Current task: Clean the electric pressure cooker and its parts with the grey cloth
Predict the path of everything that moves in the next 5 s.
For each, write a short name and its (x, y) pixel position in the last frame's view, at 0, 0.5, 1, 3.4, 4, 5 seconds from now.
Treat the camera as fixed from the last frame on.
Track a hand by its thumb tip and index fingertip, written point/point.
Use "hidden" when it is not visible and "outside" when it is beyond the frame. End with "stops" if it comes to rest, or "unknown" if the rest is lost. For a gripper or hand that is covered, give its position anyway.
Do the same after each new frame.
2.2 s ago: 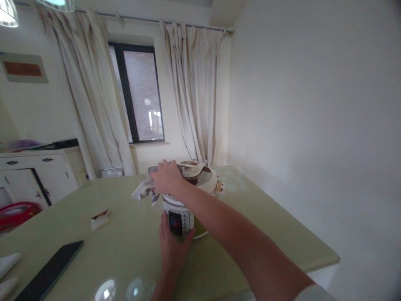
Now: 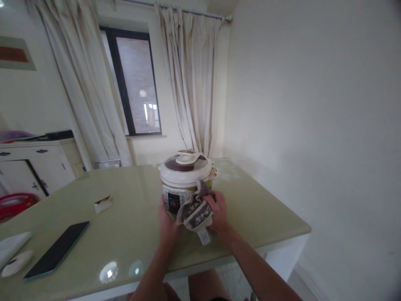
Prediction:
grey patterned cloth: (197, 212) (208, 204) (146, 190) hidden (165, 166) (207, 160)
right hand: (202, 208)/(201, 197) (194, 207)/(194, 195) (146, 198)/(147, 188) unknown

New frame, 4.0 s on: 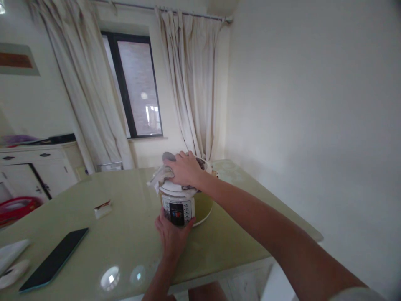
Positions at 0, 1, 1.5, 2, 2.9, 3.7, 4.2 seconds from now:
grey patterned cloth: (165, 171) (210, 163) (200, 153) (202, 153) (206, 154) (169, 176) (196, 195)
right hand: (166, 177)/(166, 164) (203, 159)/(202, 156) (192, 150)/(192, 148) unknown

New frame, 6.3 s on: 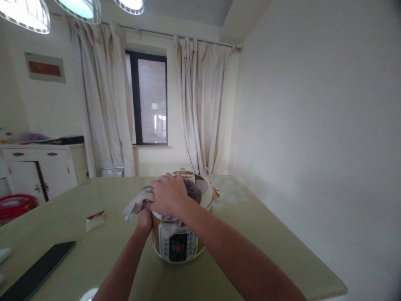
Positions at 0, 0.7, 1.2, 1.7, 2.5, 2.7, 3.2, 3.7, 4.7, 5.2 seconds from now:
grey patterned cloth: (166, 201) (206, 189) (199, 208) (211, 183) (184, 199) (189, 197) (201, 210) (203, 199) (179, 189) (146, 198)
right hand: (147, 200)/(154, 191) (197, 184)/(197, 181) (201, 207)/(200, 189) (204, 175)/(207, 173) (169, 203)/(178, 189) (172, 199)/(178, 188) (189, 214)/(184, 171) (180, 173)/(177, 171) (188, 183)/(181, 174) (181, 176)/(177, 172)

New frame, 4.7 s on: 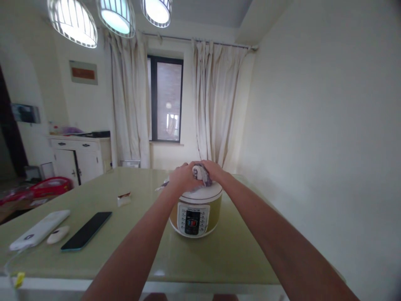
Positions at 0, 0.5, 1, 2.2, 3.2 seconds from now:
grey patterned cloth: (193, 177) (167, 182) hidden hidden (233, 228)
left hand: (202, 181)/(196, 168) (171, 187)/(168, 182) unknown
right hand: (200, 174)/(194, 166) (195, 167)/(191, 164) (195, 167)/(192, 165) (197, 167)/(192, 164) (243, 223)/(237, 206)

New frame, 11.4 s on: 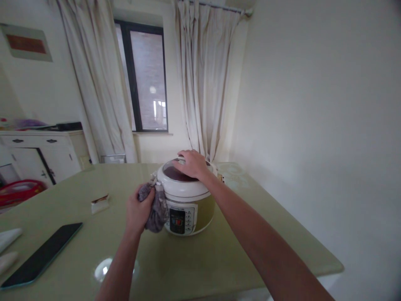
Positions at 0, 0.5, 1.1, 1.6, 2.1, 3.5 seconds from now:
grey patterned cloth: (155, 206) (160, 214) (189, 234) (173, 181) (211, 175) (218, 156)
left hand: (156, 190)/(155, 188) (162, 203)/(158, 198) (201, 248)/(210, 244) (182, 188)/(181, 180) (195, 159)/(209, 155) (189, 165)/(188, 154)
right hand: (172, 162)/(178, 156) (173, 162)/(178, 156) (174, 162)/(177, 155) (180, 149)/(175, 152) (198, 190)/(206, 160) (217, 158)/(217, 159)

